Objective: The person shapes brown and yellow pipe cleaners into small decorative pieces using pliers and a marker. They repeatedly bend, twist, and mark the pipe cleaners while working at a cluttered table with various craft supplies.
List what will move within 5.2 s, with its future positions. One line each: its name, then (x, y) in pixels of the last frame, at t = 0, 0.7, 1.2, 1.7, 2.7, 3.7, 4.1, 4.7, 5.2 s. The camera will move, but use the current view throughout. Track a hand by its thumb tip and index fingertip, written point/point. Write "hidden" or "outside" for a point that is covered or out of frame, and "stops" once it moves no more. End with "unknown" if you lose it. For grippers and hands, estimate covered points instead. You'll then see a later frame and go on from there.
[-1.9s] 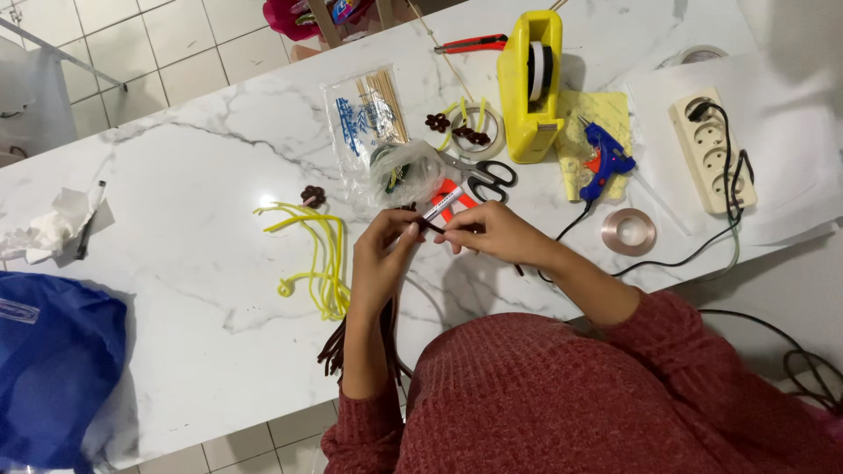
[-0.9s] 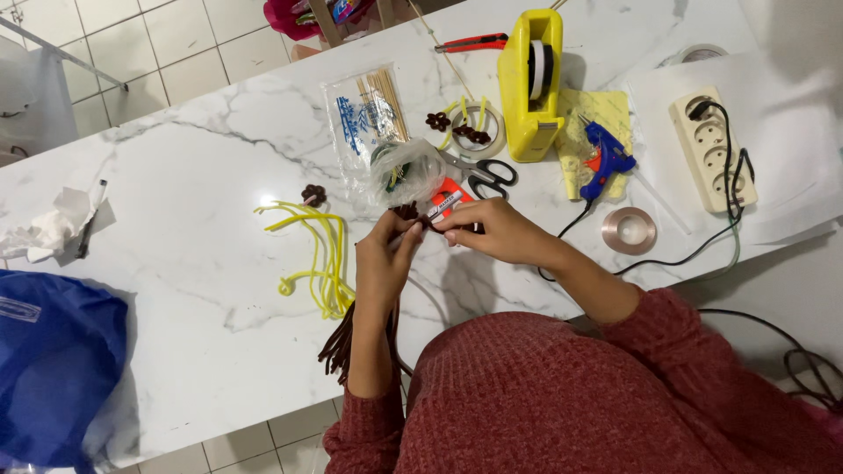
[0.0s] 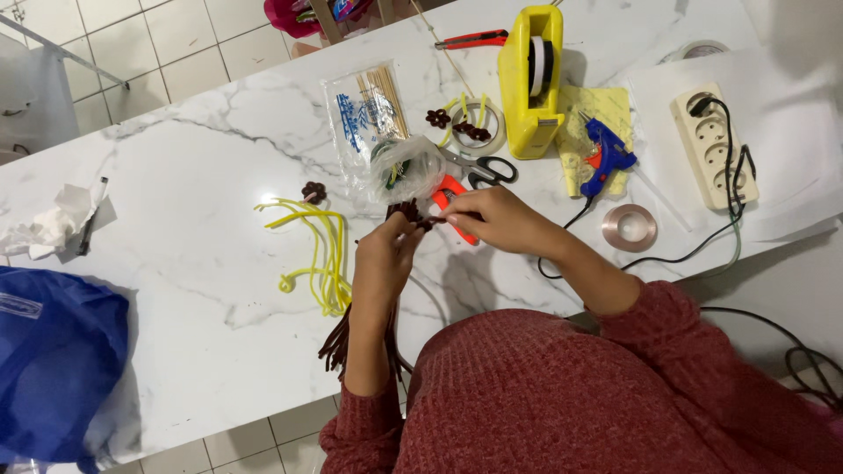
white marker pen: (432, 216) (444, 248) (430, 211) (418, 204) (426, 210) (442, 221) (453, 236) (463, 251) (460, 256)
coiled brown pipe cleaner: (427, 222) (443, 248) (423, 215) (420, 203) (428, 208) (444, 219) (457, 228) (464, 243) (460, 249)
left hand: (423, 234)/(416, 233) (435, 258)/(425, 263) (419, 227)/(412, 229) (409, 215)/(407, 222) (421, 221)/(407, 228) (434, 229)/(426, 245) (444, 240)/(433, 256) (455, 256)/(449, 227) (459, 261)/(457, 230)
right hand: (449, 217)/(446, 225) (454, 237)/(456, 228) (448, 213)/(437, 212) (450, 219)/(443, 200) (444, 201)/(448, 211) (458, 212)/(461, 197) (468, 219)/(456, 169) (471, 232)/(458, 199) (465, 238)/(447, 190)

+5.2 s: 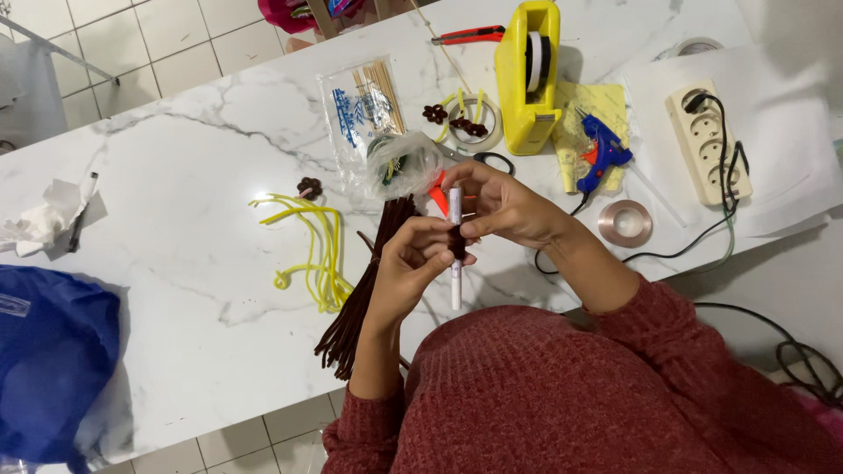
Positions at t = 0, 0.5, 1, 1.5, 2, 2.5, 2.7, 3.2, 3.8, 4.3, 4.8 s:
white marker pen: (456, 249) (453, 250) (431, 225) (418, 211) (425, 215) (436, 220) (434, 220) (435, 219) (442, 221) (439, 222) (437, 231)
coiled brown pipe cleaner: (456, 242) (455, 246) (431, 224) (419, 212) (427, 214) (435, 216) stops
left hand: (455, 254)/(453, 223) (453, 253)/(451, 229) (424, 233)/(417, 218) (414, 221)/(403, 209) (419, 222)/(410, 211) (433, 223)/(426, 211) (432, 224)/(425, 212) (430, 223)/(426, 216) (439, 222)/(436, 214) (435, 225)/(432, 227) (433, 221)/(428, 221)
right hand: (461, 231)/(443, 183) (458, 239)/(447, 201) (457, 218)/(458, 190) (439, 257)/(438, 241) (440, 264)/(443, 247) (438, 210)/(439, 203) (437, 217)/(442, 207) (439, 209)/(431, 166) (444, 212)/(438, 168) (443, 214)/(438, 170) (443, 219)/(439, 191)

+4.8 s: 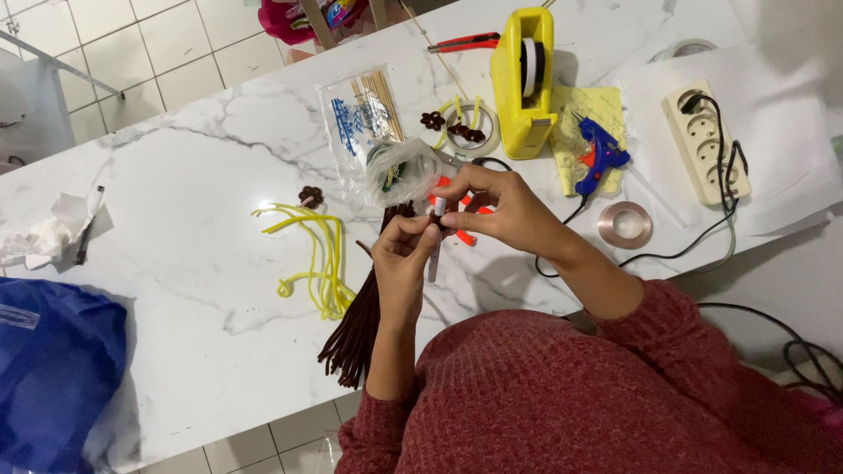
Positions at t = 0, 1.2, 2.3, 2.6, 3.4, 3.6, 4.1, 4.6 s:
left hand: (433, 226)/(428, 227) (440, 227)/(442, 213) (438, 223)/(435, 209) (438, 222)/(436, 208) stops
right hand: (442, 224)/(438, 197) (447, 226)/(448, 210) (442, 218)/(442, 215) (444, 217)/(438, 216) (452, 226)/(440, 224) (453, 229)/(443, 226) (460, 233)/(447, 229) (458, 235)/(448, 234)

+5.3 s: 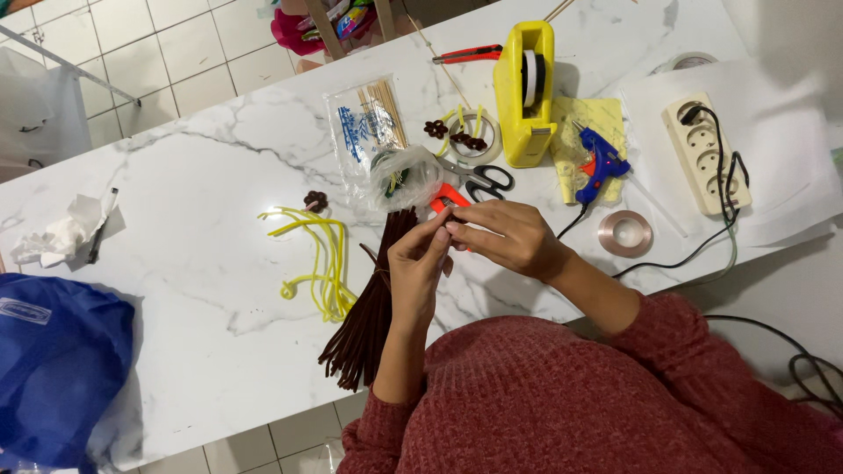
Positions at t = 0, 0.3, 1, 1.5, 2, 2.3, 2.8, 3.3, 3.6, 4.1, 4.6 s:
white marker pen: (442, 260) (441, 265) (442, 260) (442, 256) (435, 238) (434, 236) (448, 254) (432, 239) stops
coiled brown pipe cleaner: (449, 221) (452, 220) (445, 217) (448, 216) (433, 213) (434, 211) (444, 210) (460, 236) (462, 246) stops
left hand: (446, 230)/(445, 211) (450, 229)/(451, 213) (444, 226)/(441, 208) (451, 228)/(448, 214) (433, 213)/(431, 207) (437, 207)/(433, 201) (448, 216)/(442, 205) (468, 244)/(455, 226) (463, 250)/(455, 237) (463, 259)/(457, 245) (465, 259)/(455, 240)
right hand: (464, 242)/(447, 229) (462, 242)/(448, 230) (456, 233)/(442, 227) (462, 240)/(446, 228) (439, 217)/(435, 215) (439, 213)/(433, 209) (449, 214)/(443, 212) (469, 236)/(463, 230) (470, 248)/(464, 239) (468, 252)/(465, 249) (462, 248)/(463, 248)

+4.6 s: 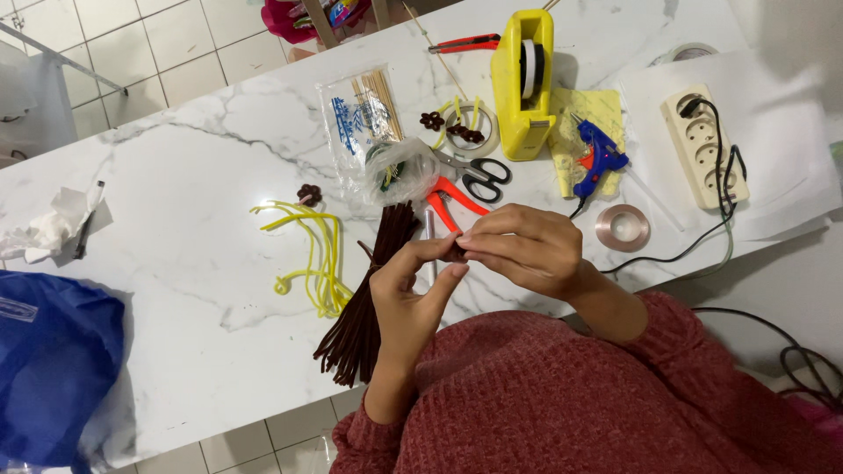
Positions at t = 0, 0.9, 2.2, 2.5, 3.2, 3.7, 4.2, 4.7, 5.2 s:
coiled brown pipe cleaner: (456, 250) (465, 252) (457, 246) (453, 250) (453, 241) (451, 240) (456, 253) (432, 256) (390, 240)
left hand: (463, 260)/(453, 239) (458, 260)/(456, 245) (452, 253)/(449, 242) (446, 250)/(441, 242) (441, 238)/(443, 254) (450, 246)/(443, 244) (458, 257)/(458, 251) (431, 256)/(429, 260) (383, 243)/(383, 243)
right hand: (461, 250)/(462, 249) (473, 255)/(476, 247) (467, 241)/(463, 230) (459, 246)/(448, 240) (456, 239)/(454, 227) (455, 244)/(457, 231) (455, 253)/(452, 242) (437, 260)/(434, 248) (429, 158)/(416, 146)

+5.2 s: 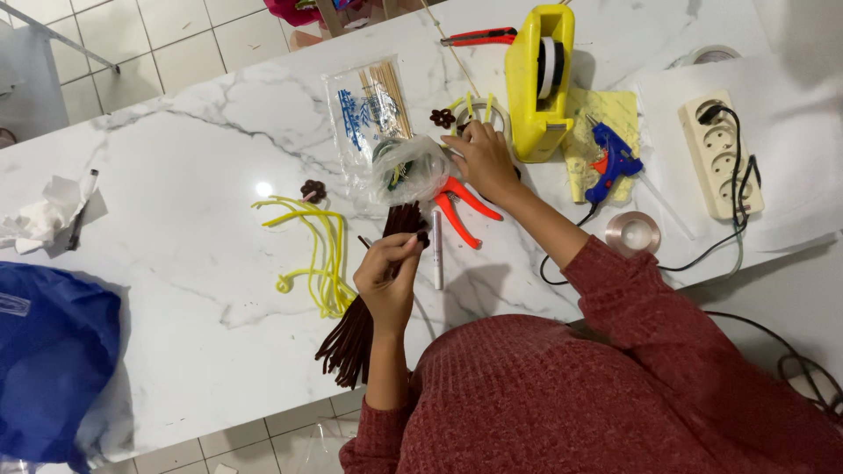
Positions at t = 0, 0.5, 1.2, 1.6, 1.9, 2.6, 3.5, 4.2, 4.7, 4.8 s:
coiled brown pipe cleaner: (423, 238) (374, 230) (383, 226) (394, 218) (407, 205) (419, 193) (420, 208) (431, 210) stops
long brown pipe cleaner: hidden (399, 338) (431, 301) (463, 296) stops
crumpled clear plastic bag: (410, 169) (410, 169) (410, 169) (425, 164) stops
left hand: (415, 240)/(416, 241) (368, 236)/(366, 236) (380, 232)/(374, 233) (391, 223)/(386, 221) (409, 209)/(405, 206) (419, 197)/(415, 194) (421, 212)/(416, 207) (429, 215)/(425, 210) stops
right hand: (458, 157)/(447, 144) (438, 208)/(433, 193) (413, 274)/(420, 276) (429, 180)/(430, 174) (414, 169)/(420, 166) (447, 166)/(451, 158) (447, 150)/(450, 144) (449, 150)/(448, 148) (440, 143)/(434, 139) (447, 146)/(435, 140)

